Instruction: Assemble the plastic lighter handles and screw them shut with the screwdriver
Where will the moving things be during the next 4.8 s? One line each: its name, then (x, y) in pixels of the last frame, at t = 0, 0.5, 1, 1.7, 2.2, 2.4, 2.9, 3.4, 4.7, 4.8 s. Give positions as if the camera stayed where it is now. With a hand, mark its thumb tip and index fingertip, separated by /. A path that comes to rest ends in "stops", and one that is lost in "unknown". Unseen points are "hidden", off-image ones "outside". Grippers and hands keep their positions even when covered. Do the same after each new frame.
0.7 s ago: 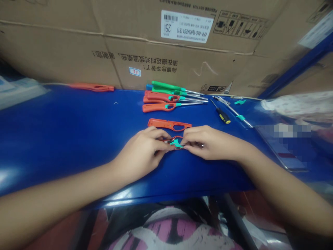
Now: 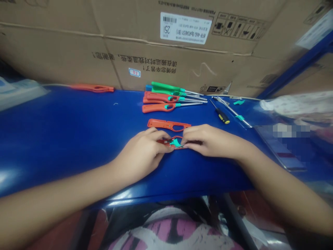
small clear gas tank with thin tube: hidden hidden hidden hidden hidden hidden (229, 95) (223, 99) (160, 121) (162, 122)
left hand: (169, 149)/(176, 152) (170, 148)/(177, 150) (170, 148)/(177, 149) (166, 150)/(177, 149) (168, 152)/(172, 147) (168, 150)/(170, 147) (167, 147)/(170, 146) (166, 148)/(173, 142) (169, 120)/(166, 121) (169, 121)/(168, 122)
right hand: (186, 146)/(185, 151) (185, 145)/(185, 150) (186, 144)/(182, 146) (180, 146)/(184, 144) (183, 144)/(186, 142) (185, 148)/(185, 146) (223, 97)/(220, 96) (218, 102)/(221, 100) (179, 153)/(177, 144) (179, 154)/(174, 149)

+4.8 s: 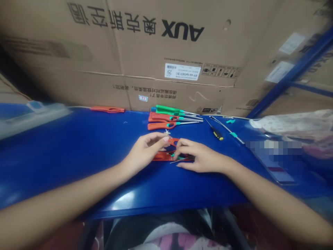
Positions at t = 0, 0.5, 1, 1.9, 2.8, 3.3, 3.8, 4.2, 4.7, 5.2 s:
small clear gas tank with thin tube: (166, 138) (164, 142) (166, 147) (166, 149) stops
left hand: (172, 138)/(170, 138) (173, 140)/(170, 144) (172, 146)/(171, 150) (174, 149)/(174, 151) (175, 153)/(177, 153) (176, 154)/(179, 151) (176, 153)/(178, 149) stops
right hand: (180, 166)/(176, 161) (178, 160)/(177, 162) (176, 149)/(178, 151) (176, 150)/(175, 151) (176, 152)/(175, 153) (175, 150)/(178, 154) (176, 149)/(177, 152) stops

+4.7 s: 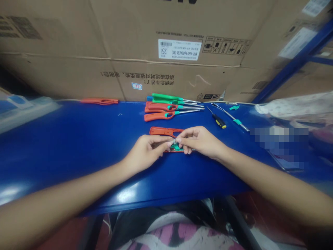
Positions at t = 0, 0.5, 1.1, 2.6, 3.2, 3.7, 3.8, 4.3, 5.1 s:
left hand: (173, 144)/(177, 141) (173, 143)/(177, 141) (174, 144)/(178, 141) (173, 144)/(172, 140) (168, 149)/(168, 148) (162, 148)/(166, 147) (161, 148)/(165, 147) (160, 150)/(161, 148) (164, 147)/(167, 144)
right hand: (173, 141)/(178, 144) (173, 139)/(176, 144) (173, 140)/(177, 144) (183, 142)/(180, 140) (189, 152)/(190, 149) (191, 149)/(192, 150) (191, 149)/(191, 150) (189, 148)/(191, 147) (184, 147)/(183, 147)

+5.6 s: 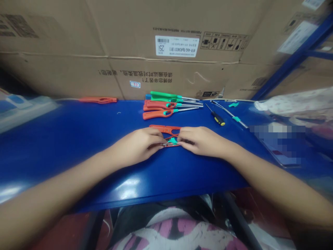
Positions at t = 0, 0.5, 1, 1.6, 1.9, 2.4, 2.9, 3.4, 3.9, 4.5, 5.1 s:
orange lighter body with green trigger and metal nozzle: (173, 142) (173, 142) (174, 142) (175, 142) (175, 142) (175, 142) (174, 143) (173, 143) (172, 141) (173, 137) (174, 126)
orange handle cover half: (167, 129) (167, 129) (168, 129) (170, 126) (170, 130) (170, 139) (169, 140) (168, 141) (167, 139) (168, 135) (169, 125)
left hand: (163, 146)/(168, 147) (164, 146)/(167, 145) (162, 147)/(164, 138) (164, 138)/(170, 119) (164, 137)/(165, 126) (161, 146)/(162, 141) (159, 146)/(160, 142) (158, 146)/(160, 141) (157, 145)/(159, 140) (162, 140)/(161, 138) (160, 131)/(159, 126)
right hand: (180, 143)/(180, 145) (178, 143)/(181, 144) (186, 132)/(180, 130) (183, 125)/(184, 123) (182, 128)/(178, 125) (179, 146)/(175, 137) (178, 146)/(175, 137) (177, 147)/(174, 138) (178, 145)/(173, 137) (179, 139)/(178, 136) (185, 127)/(188, 127)

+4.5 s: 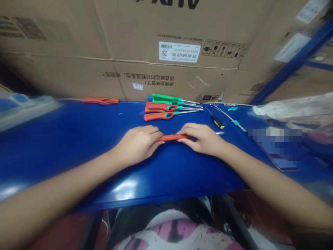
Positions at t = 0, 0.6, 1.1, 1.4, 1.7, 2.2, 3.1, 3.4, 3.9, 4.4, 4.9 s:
orange lighter body with green trigger and metal nozzle: (174, 138) (175, 128) (180, 131) (177, 136) (177, 140) (177, 132) (176, 136) (177, 133) (177, 132) (177, 129) (172, 143)
orange handle cover half: (169, 137) (170, 127) (174, 131) (171, 136) (170, 139) (169, 132) (170, 136) (169, 134) (170, 132) (170, 129) (167, 144)
left hand: (163, 142)/(162, 140) (161, 133)/(160, 128) (165, 128)/(163, 126) (165, 141)/(170, 130) (166, 145)/(171, 137) (162, 140)/(167, 130) (164, 143)/(168, 136) (166, 141)/(166, 133) (163, 139)/(163, 133) (162, 136)/(163, 131) (169, 148)/(171, 145)
right hand: (180, 141)/(179, 137) (186, 129)/(188, 129) (182, 141)/(180, 127) (182, 143)/(177, 132) (183, 144)/(174, 137) (183, 138)/(179, 126) (182, 138)/(183, 136) (186, 134)/(186, 133) (185, 134)/(183, 132) (184, 133)/(181, 130) (174, 144)/(171, 144)

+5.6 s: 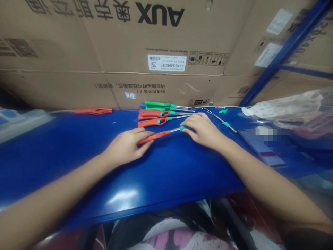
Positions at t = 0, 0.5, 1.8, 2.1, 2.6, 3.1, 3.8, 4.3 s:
orange lighter body with green trigger and metal nozzle: (161, 134) (161, 142) (163, 146) (166, 143) (170, 143) (171, 142) (169, 145) (161, 148)
orange handle cover half: (154, 137) (154, 144) (156, 148) (158, 145) (162, 144) (164, 143) (162, 146) (157, 148)
black and yellow screwdriver: (207, 123) (207, 123) (207, 123) (207, 123) (207, 123) (204, 120) (153, 119) (122, 121)
left hand: (151, 142)/(155, 136) (153, 146)/(160, 139) (157, 151)/(158, 148) (162, 151)/(161, 141) (156, 149)/(157, 141) (154, 148)/(158, 140) (152, 149)/(154, 145) (152, 153)/(155, 149)
right hand: (183, 130)/(181, 129) (173, 142)/(172, 141) (173, 146)/(174, 145) (179, 141)/(181, 140) (189, 140)/(185, 139) (206, 127)/(203, 120) (154, 119)/(153, 117) (124, 117)/(127, 118)

